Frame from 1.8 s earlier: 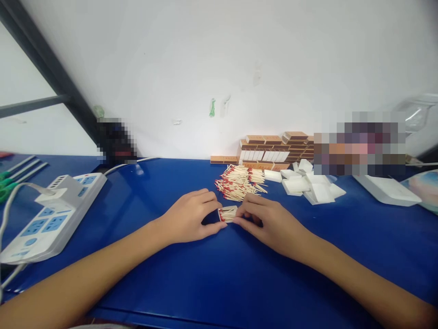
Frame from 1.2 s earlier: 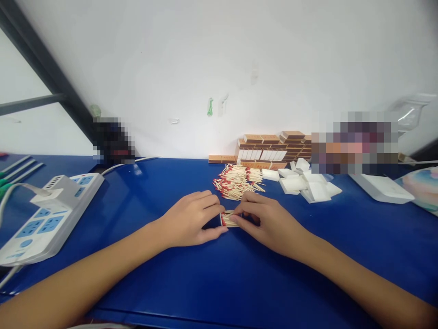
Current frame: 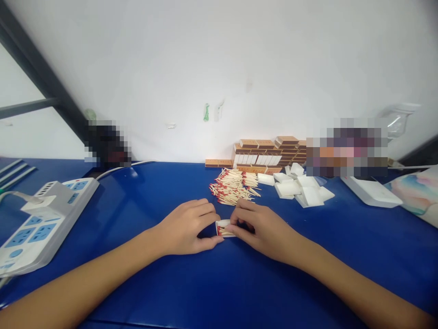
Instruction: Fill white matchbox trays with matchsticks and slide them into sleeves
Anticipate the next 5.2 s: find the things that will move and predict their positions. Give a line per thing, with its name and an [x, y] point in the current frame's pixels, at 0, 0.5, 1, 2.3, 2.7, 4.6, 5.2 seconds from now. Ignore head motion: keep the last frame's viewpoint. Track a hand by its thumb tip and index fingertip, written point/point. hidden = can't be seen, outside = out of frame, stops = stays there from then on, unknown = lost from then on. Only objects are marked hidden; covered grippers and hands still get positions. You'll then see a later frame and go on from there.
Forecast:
left hand: [224, 238]/[220, 227] [221, 236]/[219, 221] [221, 231]/[219, 217] [222, 236]/[220, 221] stops
right hand: [230, 226]/[234, 229] [357, 152]/[364, 154] [335, 164]/[350, 171] stops

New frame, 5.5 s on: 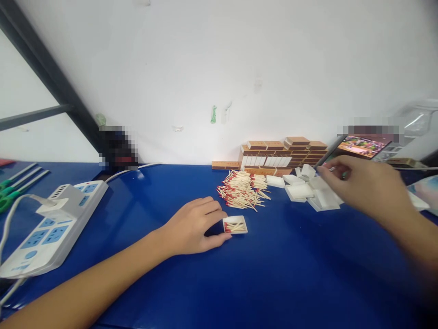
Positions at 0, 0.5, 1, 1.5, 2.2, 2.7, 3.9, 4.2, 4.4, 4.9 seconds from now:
right hand: [320, 170]/[326, 173] [266, 195]/[273, 198] [272, 193]/[276, 197] [241, 221]/[243, 222] [238, 227]/[241, 229] [259, 200]/[269, 203] [246, 216]/[247, 220] [264, 202]/[269, 204] [264, 203]/[268, 207] [244, 224]/[246, 227]

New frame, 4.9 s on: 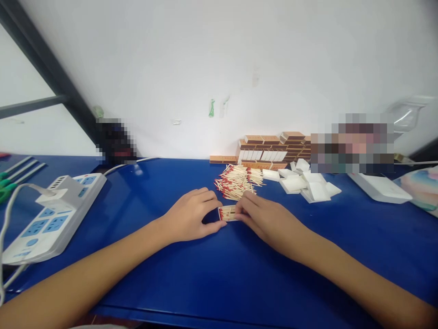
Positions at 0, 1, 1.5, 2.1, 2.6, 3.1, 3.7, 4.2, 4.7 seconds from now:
left hand: [226, 223]/[223, 212] [228, 227]/[224, 216] [231, 230]/[226, 218] [231, 230]/[226, 218] [231, 233]/[225, 218] [230, 233]/[223, 219] [230, 232]/[225, 217] [228, 226]/[225, 212] [228, 226]/[226, 213]
right hand: [239, 213]/[242, 216] [236, 219]/[234, 220] [232, 221]/[236, 227] [235, 221]/[236, 225] [235, 220]/[230, 224] [233, 219]/[230, 223] [237, 217]/[235, 221] [258, 189]/[260, 193] [247, 203]/[253, 207]

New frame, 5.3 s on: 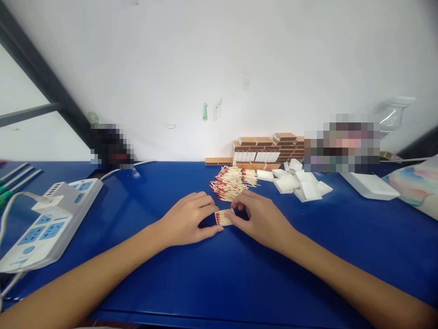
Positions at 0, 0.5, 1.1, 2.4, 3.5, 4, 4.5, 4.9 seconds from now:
right hand: [230, 212]/[235, 213] [225, 222]/[226, 222] [252, 201]/[257, 201] [240, 206]/[244, 207] [240, 204]/[241, 206] [238, 205]/[232, 205] [230, 216]/[232, 218] [231, 218]/[228, 220]

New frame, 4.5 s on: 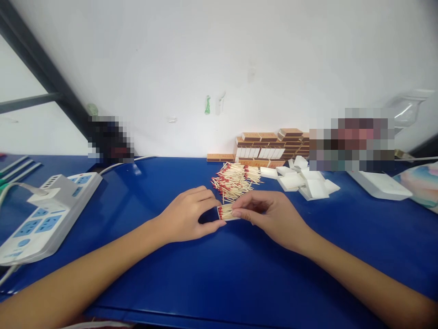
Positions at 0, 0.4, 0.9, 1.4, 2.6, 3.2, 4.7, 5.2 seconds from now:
white matchbox tray: [228, 212] [228, 215] [229, 215] [229, 215] [232, 218] [231, 213] [226, 207] [219, 190]
orange-brown matchbox sleeve: [291, 131] [291, 131] [291, 131] [291, 131] [291, 131] [291, 131] [292, 132] [257, 168]
left hand: [225, 223]/[223, 211] [226, 224]/[224, 212] [226, 226]/[223, 214] [226, 226]/[223, 214] [226, 228]/[225, 214] [226, 223]/[224, 209] [220, 217]/[218, 204] [215, 201]/[213, 189]
right hand: [232, 212]/[234, 214] [233, 214]/[230, 217] [232, 212]/[233, 216] [232, 216]/[235, 216] [249, 208]/[254, 213] [237, 200]/[236, 203] [291, 130]/[299, 137] [268, 157]/[276, 176]

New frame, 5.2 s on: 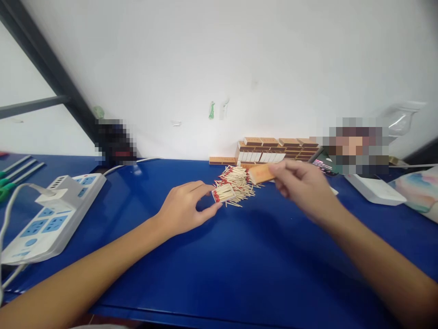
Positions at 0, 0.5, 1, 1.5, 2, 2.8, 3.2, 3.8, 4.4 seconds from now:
white matchbox tray: [223, 193] [227, 193] [227, 193] [227, 197] [227, 213] hidden hidden hidden hidden
orange-brown matchbox sleeve: [261, 173] [247, 189] [248, 188] [242, 194] [229, 213] [216, 155] stops
left hand: [219, 203]/[217, 192] [222, 203]/[221, 188] [222, 204]/[222, 187] [222, 207]/[221, 192] [233, 231]/[231, 197] [213, 160]/[212, 150] [210, 179]/[214, 180] [205, 207]/[213, 211] [202, 202]/[212, 209]
right hand: [271, 162]/[279, 180] [252, 182]/[260, 197] [254, 180]/[259, 196] [248, 191]/[257, 205] [236, 206]/[222, 198] [252, 185]/[258, 198] [265, 177]/[268, 185] [303, 167]/[307, 172] [307, 173]/[314, 176]

